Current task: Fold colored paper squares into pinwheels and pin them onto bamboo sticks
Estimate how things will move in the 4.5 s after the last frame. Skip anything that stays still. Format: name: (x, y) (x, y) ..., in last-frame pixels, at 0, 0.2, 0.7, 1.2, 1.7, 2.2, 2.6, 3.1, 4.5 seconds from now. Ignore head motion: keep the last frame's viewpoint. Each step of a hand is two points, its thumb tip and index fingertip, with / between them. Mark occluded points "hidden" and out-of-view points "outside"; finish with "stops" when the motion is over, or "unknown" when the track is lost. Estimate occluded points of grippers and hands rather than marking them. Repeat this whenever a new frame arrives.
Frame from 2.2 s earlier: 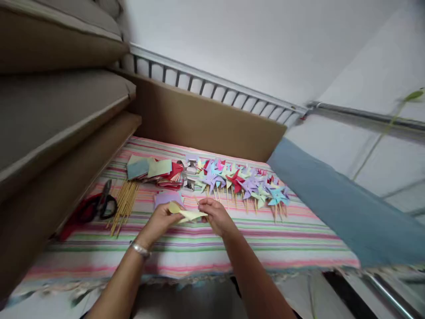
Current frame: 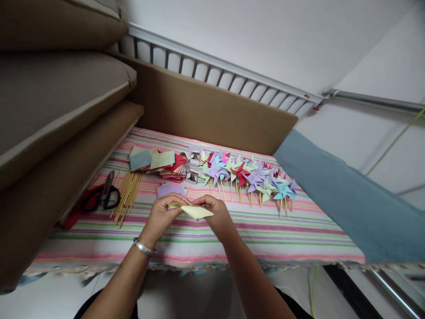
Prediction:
yellow paper pinwheel on bamboo stick: (195, 212) (194, 211) (192, 209) (192, 207) (190, 201) (206, 193) (230, 175) (229, 175) (225, 177)
purple pinwheel paper: (171, 190) (171, 190) (171, 190) (171, 190) (171, 190) (171, 190) (171, 190) (171, 190) (161, 199)
left hand: (188, 206)/(188, 206) (188, 205)/(187, 206) (187, 206)/(184, 207) (185, 205)/(182, 207) (184, 199)/(179, 196) (192, 200)/(183, 183) (187, 197)/(182, 185) (158, 184)/(155, 180) (149, 189)/(148, 187)
right hand: (193, 209)/(193, 205) (194, 210)/(193, 206) (194, 208)/(191, 208) (194, 208)/(194, 209) (191, 212)/(188, 209) (208, 214)/(207, 214) (227, 194)/(227, 195) (229, 199)/(228, 199) (185, 200)/(180, 199)

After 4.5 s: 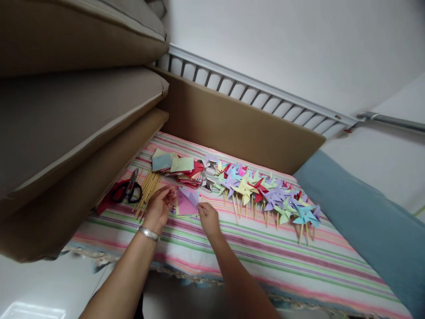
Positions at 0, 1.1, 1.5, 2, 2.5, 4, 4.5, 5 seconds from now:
purple pinwheel paper: (188, 201) (202, 200) (202, 200) (201, 200) (201, 200) (207, 209) (208, 207) (205, 205)
left hand: (170, 190)/(170, 188) (187, 194)/(191, 189) (188, 195)/(195, 189) (194, 197)/(194, 194) (197, 199)/(194, 198) (201, 209)/(199, 202) (202, 206)/(201, 203) (197, 203)/(196, 200)
right hand: (200, 206)/(195, 205) (212, 213)/(207, 206) (198, 217)/(192, 211) (197, 215)/(193, 214) (198, 209)/(197, 211) (201, 210)/(203, 196) (204, 204)/(207, 193) (210, 220)/(203, 211)

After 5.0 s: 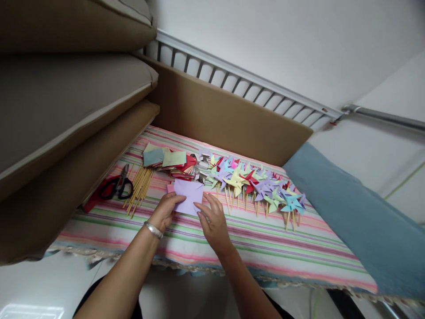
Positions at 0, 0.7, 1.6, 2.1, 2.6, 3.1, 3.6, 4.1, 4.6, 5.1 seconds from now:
purple pinwheel paper: (189, 197) (192, 196) (195, 197) (196, 197) (199, 208) (204, 208) (199, 204) (190, 199) (190, 201) (193, 202)
left hand: (189, 197)/(187, 194) (192, 199)/(190, 196) (194, 205)/(194, 202) (195, 204)/(195, 202) (194, 212)/(193, 213) (199, 206)/(197, 194) (201, 203)/(201, 201) (188, 196)/(187, 196) (190, 198)/(188, 198) (194, 202)/(193, 202)
right hand: (202, 213)/(195, 204) (196, 207)/(194, 207) (197, 202)/(196, 202) (196, 202)/(209, 184) (199, 210)/(199, 189) (203, 208)/(203, 197) (200, 203)/(202, 195) (205, 215)/(203, 199) (202, 213)/(198, 213) (200, 208)/(200, 208)

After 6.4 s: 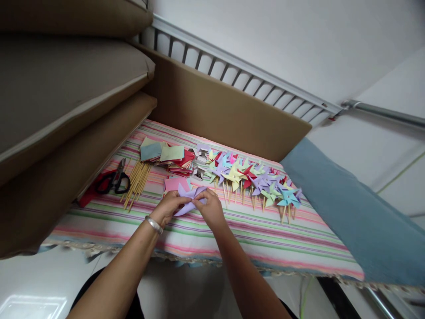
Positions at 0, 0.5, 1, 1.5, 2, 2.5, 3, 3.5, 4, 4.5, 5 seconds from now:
purple pinwheel paper: (190, 199) (198, 212) (200, 213) (204, 201) (197, 199) (190, 195) (189, 196) (191, 199) (191, 202) (193, 202) (190, 199)
left hand: (193, 200)/(191, 198) (196, 215)/(197, 214) (198, 214)/(197, 212) (203, 201)/(201, 202) (198, 197)/(199, 195) (190, 193)/(189, 190) (190, 195)/(191, 193) (194, 201)/(195, 199) stops
right hand: (195, 200)/(195, 200) (201, 212)/(193, 190) (203, 214)/(195, 192) (205, 198)/(210, 184) (198, 196)/(204, 183) (205, 209)/(198, 201) (201, 207)/(197, 205) (200, 203)/(199, 204) (198, 204)/(198, 204) (198, 204)/(198, 204) (199, 200)/(200, 200)

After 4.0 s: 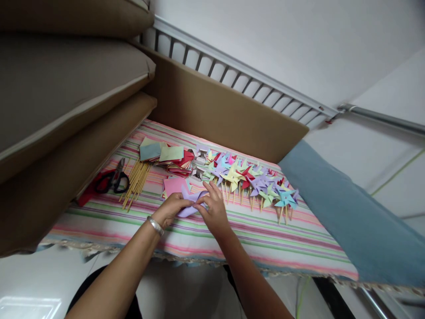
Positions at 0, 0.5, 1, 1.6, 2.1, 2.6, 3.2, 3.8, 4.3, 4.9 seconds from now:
purple pinwheel paper: (190, 202) (192, 202) (189, 199) (191, 194) (180, 184) (145, 164) (170, 167) (187, 173) (191, 170) (187, 169)
left hand: (195, 203)/(196, 202) (196, 203)/(196, 203) (196, 202)/(196, 201) (192, 195)/(192, 192) (180, 185)/(181, 182) (146, 166)/(142, 165) (171, 169)/(169, 166) (188, 176)/(186, 174) (192, 171)/(189, 169) (189, 170)/(186, 167)
right hand: (196, 204)/(197, 204) (197, 204)/(197, 204) (197, 201)/(199, 200) (205, 191)/(208, 186) (192, 188)/(194, 182) (183, 196)/(180, 193) (196, 172)/(198, 171) unknown

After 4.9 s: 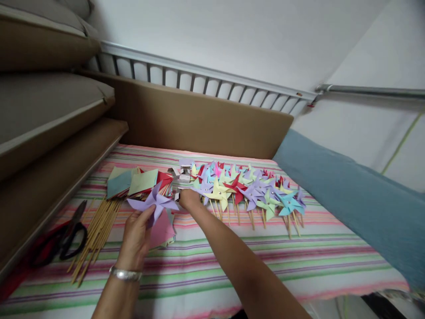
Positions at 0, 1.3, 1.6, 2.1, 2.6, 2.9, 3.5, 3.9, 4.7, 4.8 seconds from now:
purple pinwheel paper: (155, 203) (169, 206) (173, 207) (179, 207) (185, 211) (186, 212) (187, 215) (189, 214) (193, 215) (193, 215)
small metal pin: hidden (188, 233) (188, 234) (196, 223) (202, 214) (206, 212) (201, 214) (198, 213) (197, 219) (197, 219)
left hand: (157, 205)/(154, 201) (173, 206)/(169, 206) (177, 207)/(173, 206) (182, 210)/(178, 209) (188, 212)/(185, 212) (188, 213)/(185, 214) (189, 215)/(187, 215) (191, 215)/(189, 214) (198, 218)/(197, 213) (198, 218)/(197, 213)
right hand: (178, 197)/(182, 196) (191, 234)/(186, 234) (190, 234)/(186, 238) (197, 225)/(195, 226) (204, 216)/(205, 216) (206, 210)/(206, 213) (202, 212)/(200, 212) (203, 216)/(200, 217) (199, 219)/(197, 218) (199, 219)/(197, 219)

